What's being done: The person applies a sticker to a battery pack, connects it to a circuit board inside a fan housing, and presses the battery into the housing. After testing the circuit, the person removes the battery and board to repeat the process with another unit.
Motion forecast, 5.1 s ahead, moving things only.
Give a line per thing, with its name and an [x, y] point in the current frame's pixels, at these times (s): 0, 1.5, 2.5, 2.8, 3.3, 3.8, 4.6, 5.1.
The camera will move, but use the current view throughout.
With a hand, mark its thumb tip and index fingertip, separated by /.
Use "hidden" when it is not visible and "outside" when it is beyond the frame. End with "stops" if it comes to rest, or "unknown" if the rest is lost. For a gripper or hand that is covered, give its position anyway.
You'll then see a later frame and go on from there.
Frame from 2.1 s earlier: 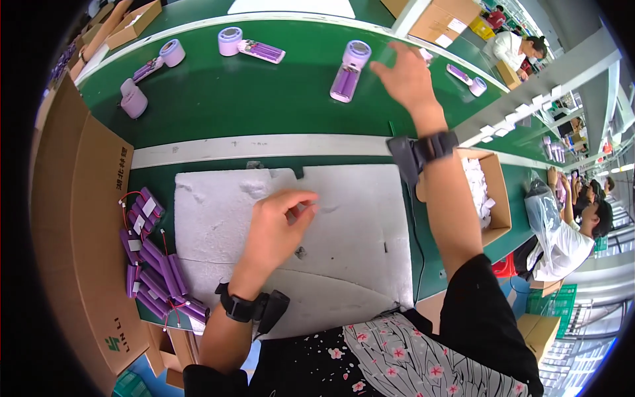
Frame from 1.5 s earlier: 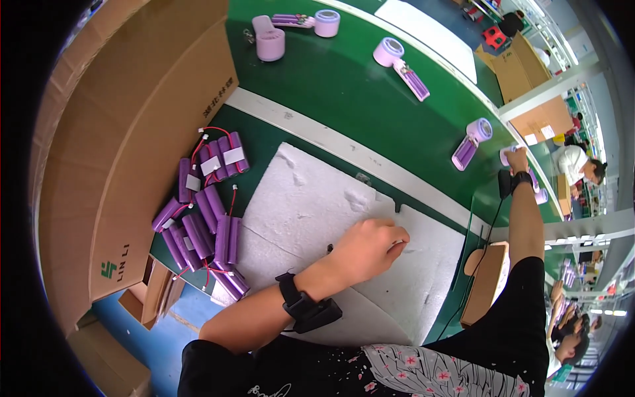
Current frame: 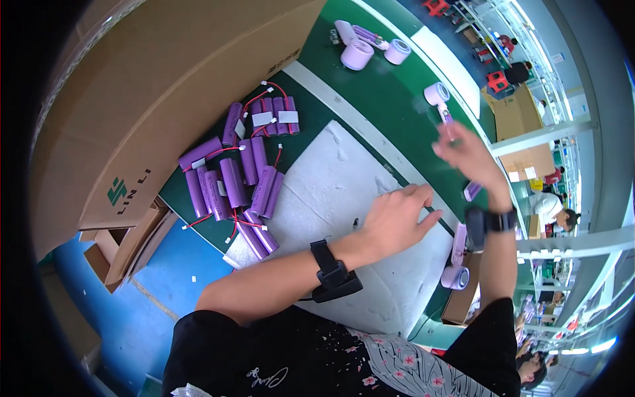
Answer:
lilac handheld fan housing: [353, 48] [396, 265] [420, 238] [416, 239] stops
purple battery pack with wire: [267, 192] [272, 202] [431, 258] [417, 270] [416, 269] [417, 271] [423, 269] [426, 268]
left hand: [429, 210]/[422, 210] [416, 230]/[416, 219] [396, 254]/[399, 240] [390, 254]/[402, 246] [385, 250]/[403, 247] [390, 257]/[402, 254] [405, 256]/[401, 251] [406, 250]/[401, 250]
right hand: [435, 150]/[440, 130] [304, 196]/[272, 180] [412, 255]/[422, 247] [397, 263]/[408, 257] [393, 270]/[405, 259] [392, 271]/[406, 262] [403, 263]/[407, 260] [398, 264]/[407, 266]

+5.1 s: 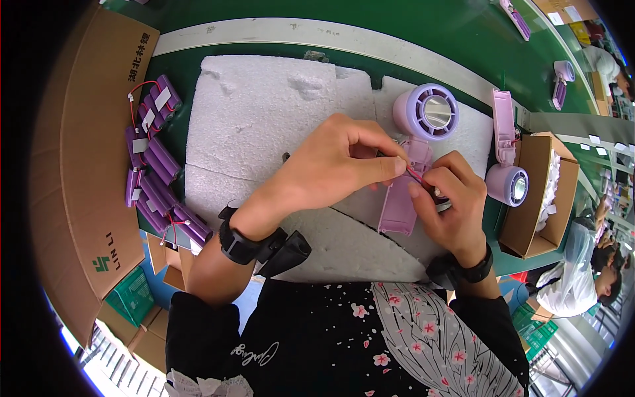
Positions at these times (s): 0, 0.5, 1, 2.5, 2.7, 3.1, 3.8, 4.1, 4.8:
purple battery pack with wire: [440, 196] [447, 193] [451, 192] hidden [449, 192] [447, 186] [449, 182] [449, 184] [449, 189]
left hand: [402, 169]/[400, 168] [398, 171]/[404, 166] [390, 177]/[406, 164] [392, 169]/[421, 142] [389, 168]/[419, 144] [392, 166]/[413, 149] [391, 166]/[410, 151] [397, 173]/[412, 145] [394, 177]/[415, 152]
right hand: [409, 186]/[422, 187] [417, 180]/[423, 174] [413, 184]/[416, 167] [408, 182]/[411, 170] [410, 178]/[423, 154] [411, 174]/[427, 146] [413, 167]/[425, 145] [420, 165]/[429, 152] [423, 174]/[430, 161]

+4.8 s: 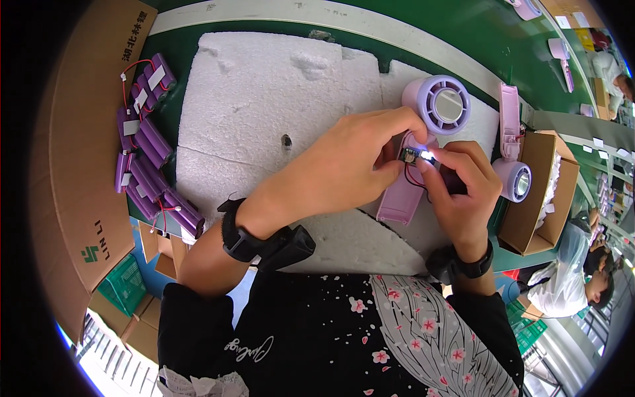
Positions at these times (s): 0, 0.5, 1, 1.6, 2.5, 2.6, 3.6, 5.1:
lilac handheld fan housing: [425, 137] [424, 139] [423, 139] [406, 115] [392, 120] [392, 119] [393, 113] [401, 116]
purple battery pack with wire: [451, 181] [450, 182] [447, 182] [434, 166] [414, 164] [414, 163] [429, 164] [398, 210]
left hand: [395, 166]/[418, 141] [399, 163]/[418, 140] [400, 156]/[431, 151] [381, 142]/[409, 129] [370, 145]/[396, 131] [369, 145]/[395, 131] [366, 140]/[392, 127] [382, 148]/[405, 125]
right hand: [424, 164]/[433, 151] [423, 164]/[432, 151] [417, 189]/[431, 146] [449, 169]/[454, 150] [426, 181]/[430, 176] [427, 182]/[431, 176] [539, 185]/[546, 171] [399, 229]/[391, 181]

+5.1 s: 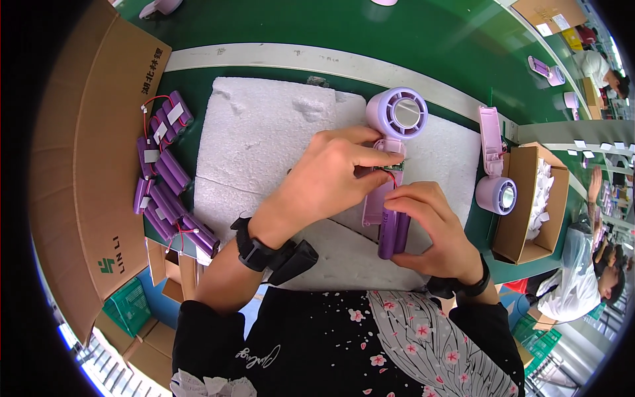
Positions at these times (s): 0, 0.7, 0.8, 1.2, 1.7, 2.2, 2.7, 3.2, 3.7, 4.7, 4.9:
lilac handheld fan housing: [393, 147] [382, 151] [382, 153] [373, 154] [364, 159] [368, 161] [363, 162] [367, 158] [370, 156] [382, 158] [376, 157]
purple battery pack with wire: [394, 231] [381, 214] [380, 212] [384, 205] [386, 203] [385, 203] [387, 202] [386, 203] [382, 200] [379, 210] [374, 213]
left hand: [378, 176]/[397, 155] [383, 173]/[402, 155] [384, 173]/[402, 155] [387, 170]/[401, 155] [389, 176]/[404, 156] [386, 197]/[408, 155] [393, 194]/[411, 155] [394, 194]/[411, 156] [398, 195]/[407, 158] [387, 190]/[407, 154] [390, 186]/[409, 149]
right hand: [396, 249]/[385, 205] [386, 240]/[384, 192] [385, 241]/[386, 195] [390, 233]/[395, 195] [396, 230]/[399, 196] [395, 219]/[415, 205] [400, 223]/[425, 210] [398, 223]/[429, 213] [398, 222]/[425, 212] [391, 223]/[395, 175] [393, 215]/[396, 168]

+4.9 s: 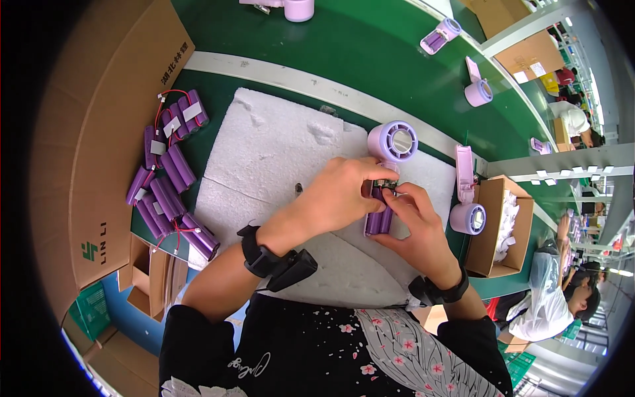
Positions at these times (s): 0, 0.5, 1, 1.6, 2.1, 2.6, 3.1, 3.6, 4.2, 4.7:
lilac handheld fan housing: [389, 168] [396, 49] stops
lilac handheld fan housing: [477, 84] [477, 84] [505, 103] [459, 179] [459, 197] stops
lilac handheld fan housing: [285, 6] [285, 6] [285, 6] [285, 6] [285, 6] [341, 19] [277, 242] [262, 284] [274, 292] [347, 224]
purple battery pack with wire: [379, 216] [401, 61] stops
purple battery pack with wire: [168, 198] [168, 198] [168, 198] [168, 198] [168, 198] [168, 198] [168, 198] [168, 198] [171, 197] [437, 244]
left hand: [377, 207]/[396, 174] [373, 171]/[379, 137] [401, 179]/[407, 157] [394, 178]/[399, 157] [394, 177]/[397, 161] [404, 165]/[408, 148] [425, 194]/[426, 163] [390, 206]/[400, 198] [399, 200]/[406, 191] [394, 204]/[398, 195]
right hand: [377, 235]/[384, 191] [460, 69]/[479, 61] [497, 95]/[510, 96] [458, 185]/[477, 175] [435, 104]/[446, 90] [391, 26]/outside [430, 140]/[432, 130] [293, 200]/[305, 174] [202, 212]/[203, 209] [485, 175]/[468, 171]

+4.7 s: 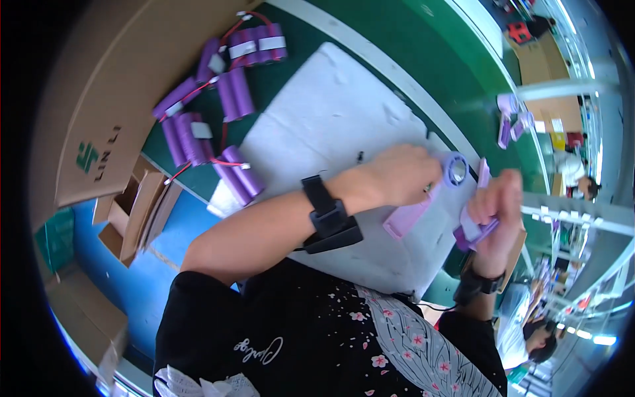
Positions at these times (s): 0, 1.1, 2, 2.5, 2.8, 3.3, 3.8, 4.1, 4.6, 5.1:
purple battery pack with wire: [475, 230] [437, 221] [438, 221] [443, 217] [444, 214] [446, 212] [444, 212] [445, 210] [444, 210] [446, 219]
left hand: [421, 193]/[425, 185] [399, 199]/[419, 191] [397, 198]/[418, 192] [400, 200]/[415, 190] [399, 201]/[415, 190] [403, 204]/[420, 189] [400, 201]/[419, 183] [401, 201]/[420, 191] [398, 196]/[418, 190] [408, 194]/[433, 186]
right hand: [517, 184]/[504, 177] [412, 208]/[426, 202] [413, 211]/[426, 199] [416, 211]/[420, 201] [414, 214]/[417, 205] [413, 213]/[418, 203] [410, 213]/[417, 203] [411, 213]/[417, 204] [411, 211]/[417, 203] [416, 208]/[426, 196]

